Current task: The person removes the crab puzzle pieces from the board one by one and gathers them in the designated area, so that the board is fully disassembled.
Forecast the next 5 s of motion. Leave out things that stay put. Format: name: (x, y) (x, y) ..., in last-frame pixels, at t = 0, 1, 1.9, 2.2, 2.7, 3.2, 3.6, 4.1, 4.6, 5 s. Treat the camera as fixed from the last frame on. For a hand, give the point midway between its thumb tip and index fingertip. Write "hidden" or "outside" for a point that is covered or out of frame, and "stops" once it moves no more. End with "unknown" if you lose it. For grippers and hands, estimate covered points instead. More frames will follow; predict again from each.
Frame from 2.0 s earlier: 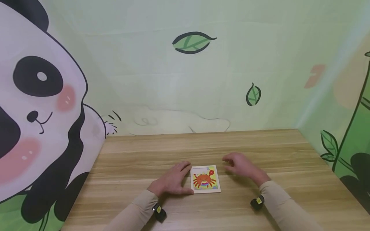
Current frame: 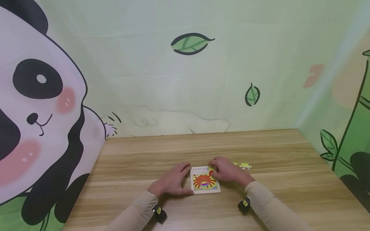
yellow puzzle piece with red crab claw: (211, 172) (211, 172) (212, 172) (212, 172) (212, 172) (212, 172) (213, 170) (215, 167) (219, 165) (223, 163)
right hand: (205, 166) (204, 166) (205, 166) (205, 167) (205, 167) (206, 166) (206, 166) (209, 164) (212, 162) (217, 160)

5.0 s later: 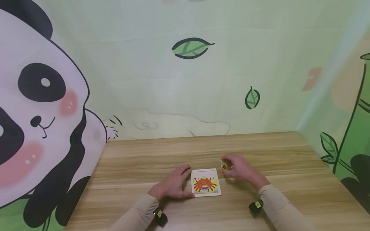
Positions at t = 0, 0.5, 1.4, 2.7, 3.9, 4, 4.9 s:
yellow puzzle piece with red crab claw: (224, 166) (230, 164) (245, 164) (256, 167) stops
right hand: (217, 162) (223, 161) (237, 160) (247, 163) stops

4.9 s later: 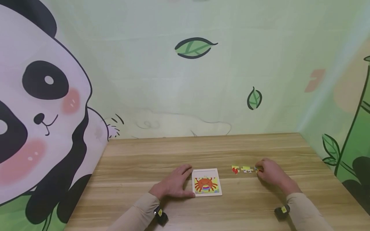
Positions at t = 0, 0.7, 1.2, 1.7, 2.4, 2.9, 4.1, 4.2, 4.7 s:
right hand: (249, 165) (243, 165) (235, 165) (226, 165) (216, 167) (208, 169) (196, 175) stops

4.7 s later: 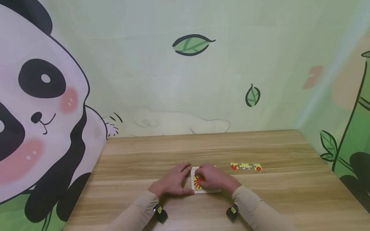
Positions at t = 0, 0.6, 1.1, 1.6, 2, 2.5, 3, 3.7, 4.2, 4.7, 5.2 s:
yellow puzzle piece with crab legs: (197, 178) (197, 178) (197, 179) (198, 178) (198, 176) (198, 176) (199, 176) (199, 176) (201, 174) (202, 174) (206, 172)
right hand: (195, 175) (194, 174) (194, 174) (195, 174) (195, 174) (195, 174) (195, 174) (195, 172) (195, 171) (195, 170) (199, 168)

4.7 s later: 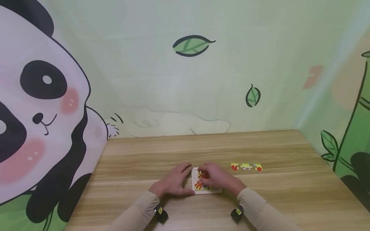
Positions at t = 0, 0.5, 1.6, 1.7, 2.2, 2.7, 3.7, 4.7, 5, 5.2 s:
yellow puzzle piece with crab legs: (202, 174) (206, 172) (219, 173) (221, 173) (227, 173) (231, 174) (237, 178) stops
right hand: (196, 171) (199, 168) (211, 170) (213, 170) (218, 170) (222, 171) (228, 174) (230, 174) stops

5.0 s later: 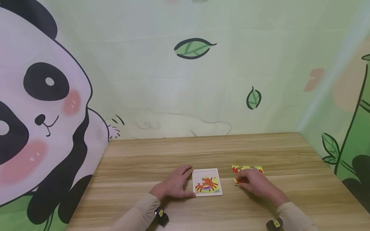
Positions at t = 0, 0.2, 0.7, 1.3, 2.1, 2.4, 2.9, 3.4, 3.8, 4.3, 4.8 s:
right hand: (231, 178) (231, 179) (232, 179) (233, 179) (228, 173) (223, 171) (218, 171) (212, 171) (209, 171) (205, 172) (203, 173)

